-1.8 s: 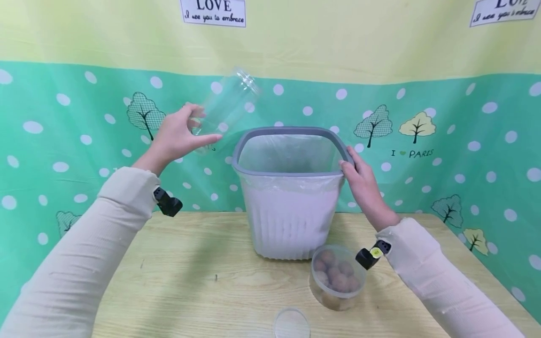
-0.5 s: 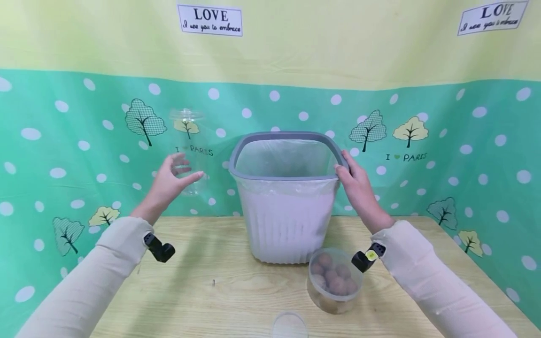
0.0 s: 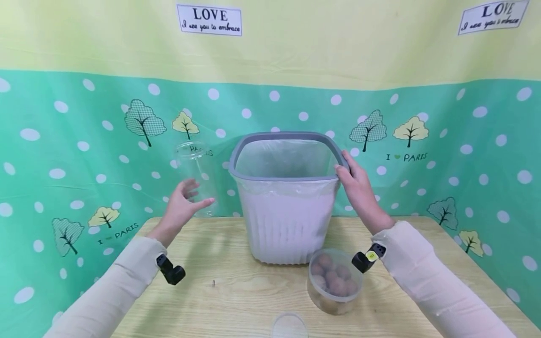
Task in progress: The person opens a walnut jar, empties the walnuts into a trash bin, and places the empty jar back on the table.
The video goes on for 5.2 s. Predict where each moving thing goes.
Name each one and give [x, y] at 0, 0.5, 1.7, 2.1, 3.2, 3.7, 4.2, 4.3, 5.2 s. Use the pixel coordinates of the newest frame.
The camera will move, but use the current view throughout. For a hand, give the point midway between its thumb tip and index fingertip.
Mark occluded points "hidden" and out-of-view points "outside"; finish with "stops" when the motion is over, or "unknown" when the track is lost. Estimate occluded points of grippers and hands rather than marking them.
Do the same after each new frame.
tall clear empty plastic jar: [198, 178] [202, 196] [218, 216] [220, 217] stops
left hand: [197, 187] [203, 204] [216, 223] [217, 226] [213, 228] [200, 214] [200, 207] [202, 207] [236, 241]
right hand: [339, 155] [340, 154] [339, 154] [339, 154] [339, 155] [339, 154] [346, 180] [346, 188] [347, 245]

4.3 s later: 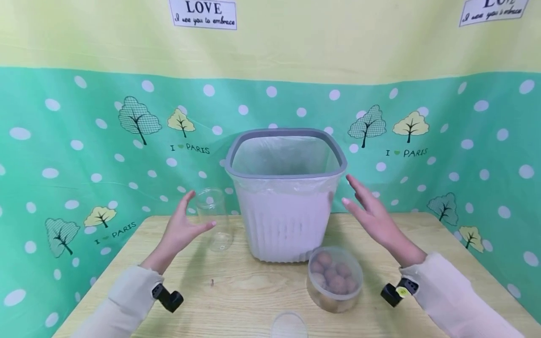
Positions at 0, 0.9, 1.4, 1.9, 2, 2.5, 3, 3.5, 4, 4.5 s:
left hand: [199, 206] [233, 240] [263, 263] [284, 269] [288, 269] [307, 272] [314, 272] [318, 274] [320, 274] [313, 271]
right hand: [345, 185] [346, 243] [352, 262] [353, 269] [352, 270] [350, 273] [347, 278] [346, 280] [347, 280] [344, 274]

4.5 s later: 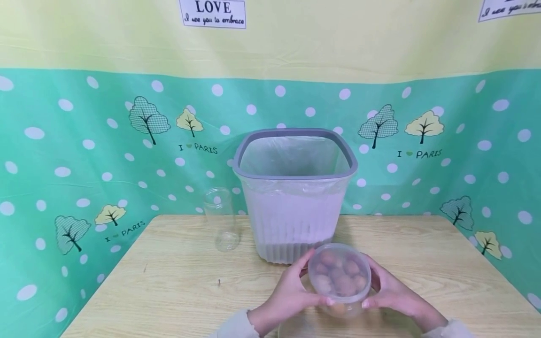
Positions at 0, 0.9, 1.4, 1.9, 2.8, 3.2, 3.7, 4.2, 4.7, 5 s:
clear lidded jar of walnuts: [340, 279] [316, 271] [311, 265] [310, 261] [311, 256] [318, 251] [309, 271] [307, 273] stops
left hand: [322, 274] [298, 266] [293, 260] [293, 256] [299, 253] [291, 243] [285, 252] [286, 263] stops
right hand: [354, 278] [326, 272] [315, 266] [311, 264] [315, 260] [323, 251] [319, 269] [315, 272] [312, 270] [310, 271]

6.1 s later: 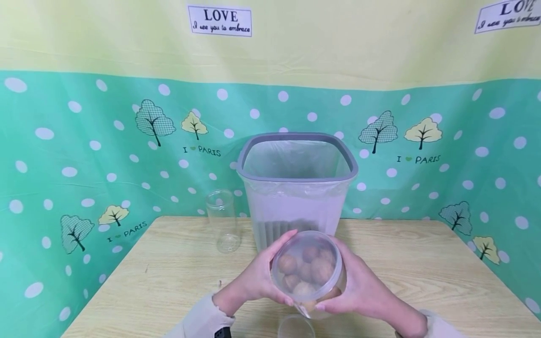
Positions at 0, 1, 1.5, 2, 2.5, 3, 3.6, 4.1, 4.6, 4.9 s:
clear lidded jar of walnuts: [309, 272] [310, 275] [310, 275] [309, 273] [310, 268] [309, 263] [308, 260] [308, 259] [314, 261] [318, 262]
left hand: [291, 267] [293, 271] [295, 266] [296, 265] [295, 262] [294, 259] [293, 258] [291, 260] [286, 257] [279, 250]

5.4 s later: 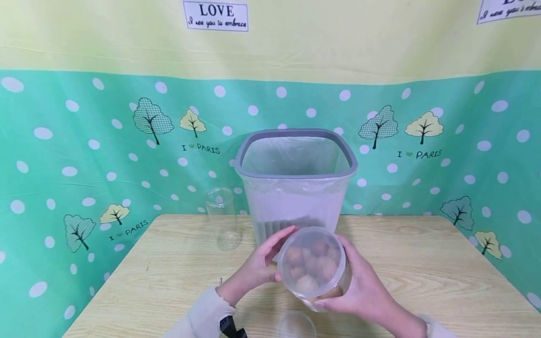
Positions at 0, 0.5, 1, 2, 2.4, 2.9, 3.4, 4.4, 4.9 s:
clear lidded jar of walnuts: [314, 269] [311, 278] [311, 282] [311, 278] [311, 273] [313, 269] [315, 268] [311, 258] [315, 258]
left hand: [283, 252] [283, 261] [288, 267] [291, 265] [292, 261] [294, 259] [296, 258] [294, 256] [289, 256]
right hand: [318, 270] [318, 278] [319, 280] [321, 275] [318, 274] [319, 270] [319, 267] [312, 257] [317, 259]

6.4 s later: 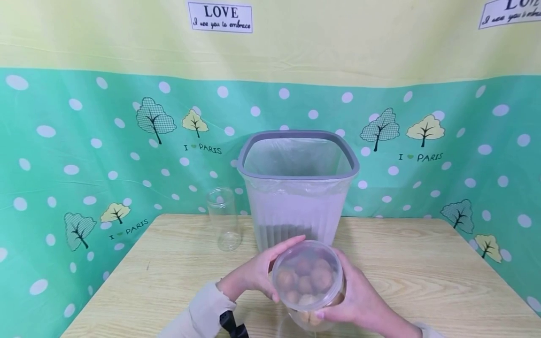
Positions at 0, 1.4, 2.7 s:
clear lidded jar of walnuts: [309, 284] [313, 264] [314, 289]
left hand: [287, 266] [297, 256] [285, 270]
right hand: [315, 283] [316, 265] [320, 287]

